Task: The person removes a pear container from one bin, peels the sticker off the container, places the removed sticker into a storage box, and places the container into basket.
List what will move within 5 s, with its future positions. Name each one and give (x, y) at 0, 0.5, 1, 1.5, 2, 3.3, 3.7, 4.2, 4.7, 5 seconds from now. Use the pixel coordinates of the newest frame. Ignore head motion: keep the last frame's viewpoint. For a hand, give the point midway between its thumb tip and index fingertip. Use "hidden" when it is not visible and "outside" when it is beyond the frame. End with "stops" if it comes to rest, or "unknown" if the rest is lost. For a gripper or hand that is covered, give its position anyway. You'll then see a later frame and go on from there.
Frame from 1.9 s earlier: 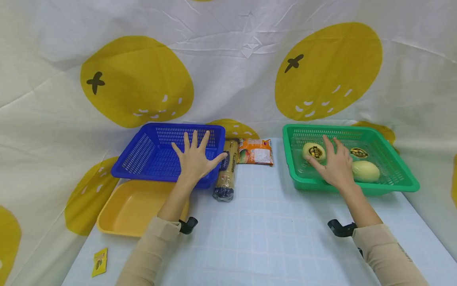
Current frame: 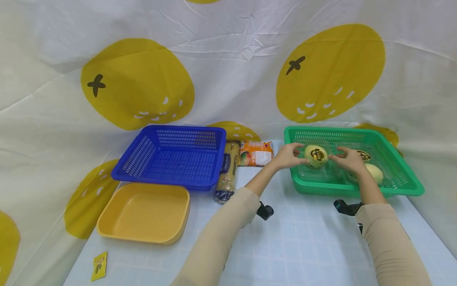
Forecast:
clear plastic container with a pear: (316, 160) (316, 160) (319, 161) (318, 159) (320, 156) (320, 155) (315, 157) (304, 162) (293, 169) (285, 175)
black and yellow sticker: (318, 154) (318, 154) (317, 154) (319, 151) (323, 148) (325, 144) (318, 148) (305, 156) (294, 163) (286, 170)
left hand: (308, 153) (316, 152) (319, 155) (319, 151) (319, 153) (309, 153) (301, 158) (287, 167) (276, 175) (269, 182)
right hand: (336, 151) (334, 153) (335, 154) (337, 152) (343, 149) (349, 148) (344, 151) (330, 160) (318, 165) (311, 171)

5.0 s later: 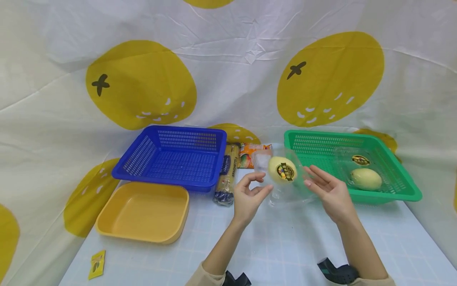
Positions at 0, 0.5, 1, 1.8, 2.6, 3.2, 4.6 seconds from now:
clear plastic container with a pear: (284, 176) (273, 190) (267, 203) (269, 212) stops
black and yellow sticker: (286, 172) (276, 184) (269, 199) (271, 208) stops
left hand: (268, 183) (258, 197) (255, 213) (257, 220) (246, 192) (243, 201) (242, 208)
right hand: (310, 174) (299, 184) (292, 198) (291, 203) (296, 213) (300, 217) (294, 210)

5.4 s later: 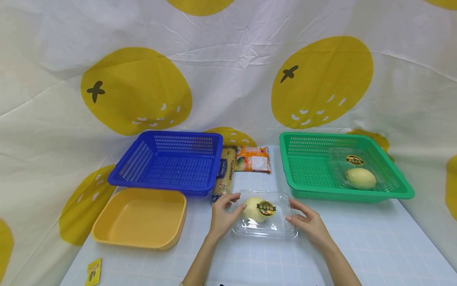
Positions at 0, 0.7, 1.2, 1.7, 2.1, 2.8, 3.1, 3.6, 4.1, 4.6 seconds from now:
left hand: (242, 203) (261, 201) (263, 205) (264, 207) (265, 207) (265, 210) (265, 210) (265, 208) (262, 205) (261, 205)

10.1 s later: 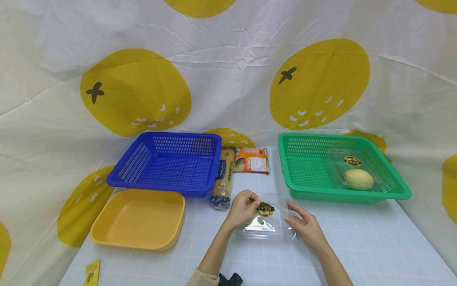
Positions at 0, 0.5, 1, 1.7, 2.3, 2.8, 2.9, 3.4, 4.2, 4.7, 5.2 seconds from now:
black and yellow sticker: (265, 209) (265, 209) (265, 208) (264, 208) (261, 202) (244, 204) (235, 205) (186, 203) (147, 212) stops

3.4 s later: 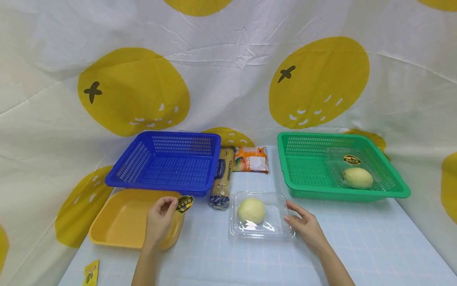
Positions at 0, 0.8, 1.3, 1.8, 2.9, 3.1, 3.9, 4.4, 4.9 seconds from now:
black and yellow sticker: (185, 203) (146, 212) stops
left hand: (174, 203) (136, 213) (139, 217) (140, 214) (132, 204) (137, 202) (189, 199) (215, 206) (229, 209)

